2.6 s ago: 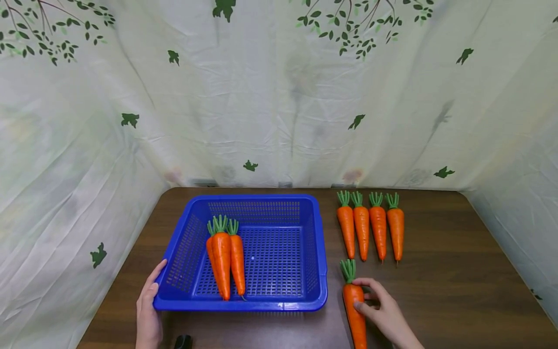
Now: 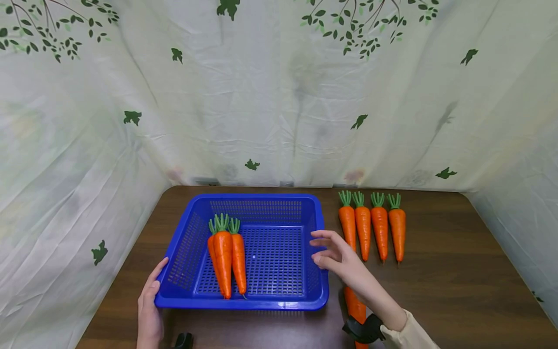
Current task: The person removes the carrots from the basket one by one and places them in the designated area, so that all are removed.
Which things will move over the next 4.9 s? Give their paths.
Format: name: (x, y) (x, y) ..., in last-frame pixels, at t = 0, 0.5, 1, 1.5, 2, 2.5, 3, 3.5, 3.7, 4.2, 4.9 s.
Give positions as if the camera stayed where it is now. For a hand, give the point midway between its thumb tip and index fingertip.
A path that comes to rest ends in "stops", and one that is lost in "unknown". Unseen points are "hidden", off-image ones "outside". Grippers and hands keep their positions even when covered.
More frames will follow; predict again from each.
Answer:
right hand: (304, 245) (287, 239) (270, 240) (251, 240) (237, 239) (228, 237) (224, 236) (221, 236) (220, 236) (217, 237) (211, 241)

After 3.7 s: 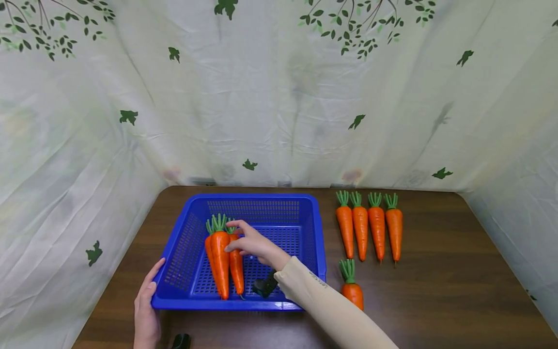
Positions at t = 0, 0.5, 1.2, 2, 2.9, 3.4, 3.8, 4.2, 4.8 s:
large orange carrot with green top: (221, 257) (221, 257) (220, 258) (224, 257) (226, 256) (226, 256) (229, 245) (231, 238) (244, 229)
right hand: (218, 237) (215, 238) (209, 241) (211, 240) (214, 238) (213, 239) (217, 226) (221, 218) (234, 208)

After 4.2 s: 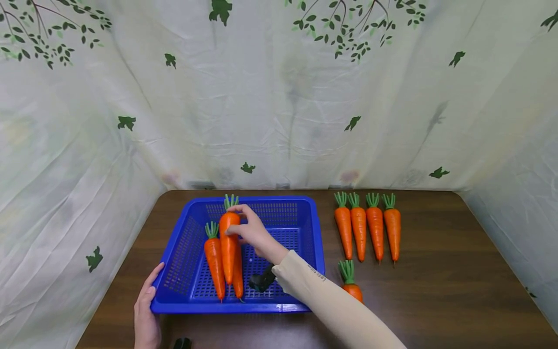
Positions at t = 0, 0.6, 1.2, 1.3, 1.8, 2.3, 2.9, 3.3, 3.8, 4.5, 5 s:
large orange carrot with green top: (229, 240) (241, 231) (258, 230) (264, 230) (290, 228) (313, 235) (324, 238) (339, 245) (355, 251) (371, 270) (379, 279)
right hand: (219, 221) (232, 210) (250, 205) (256, 205) (281, 204) (307, 209) (317, 214) (331, 220) (348, 225) (364, 243) (370, 251)

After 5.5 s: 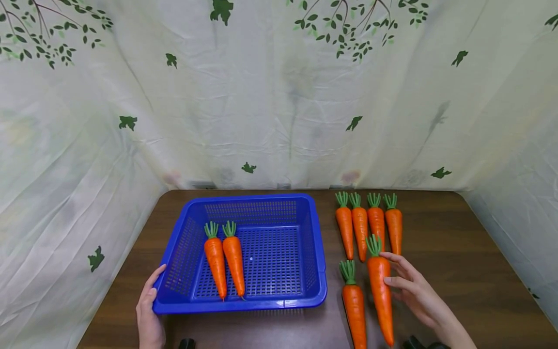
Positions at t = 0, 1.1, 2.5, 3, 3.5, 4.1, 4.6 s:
large orange carrot with green top: (381, 292) (376, 308) (370, 306) (368, 305) (369, 306) (379, 305) (379, 305)
right hand: (373, 264) (366, 287) (363, 288) (364, 287) (365, 285) (368, 281) (351, 289)

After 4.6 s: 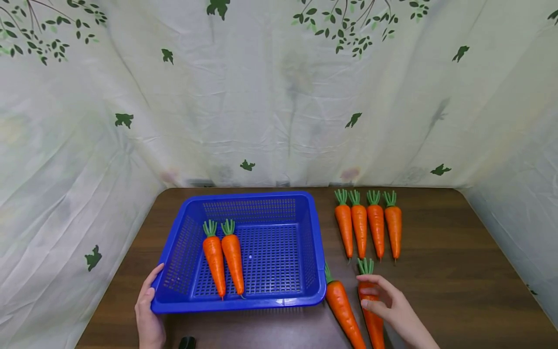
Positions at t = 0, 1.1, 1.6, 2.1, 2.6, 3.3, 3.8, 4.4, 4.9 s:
large orange carrot with green top: (342, 307) (342, 307) (342, 307) (342, 309) (344, 310) (351, 309) stops
right hand: (351, 287) (322, 296) (327, 292) (328, 290) (326, 292) (338, 292) (342, 293) (342, 294) (359, 286)

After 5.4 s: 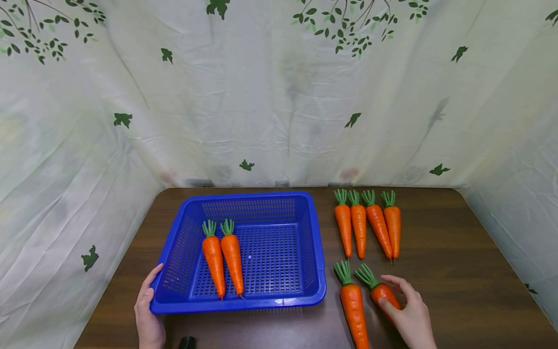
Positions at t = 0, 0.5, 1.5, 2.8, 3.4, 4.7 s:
large orange carrot with green top: (394, 307) (395, 308) (377, 309) (372, 306) stops
right hand: (371, 286) (372, 290) (364, 289) (363, 266) (328, 252) (251, 246)

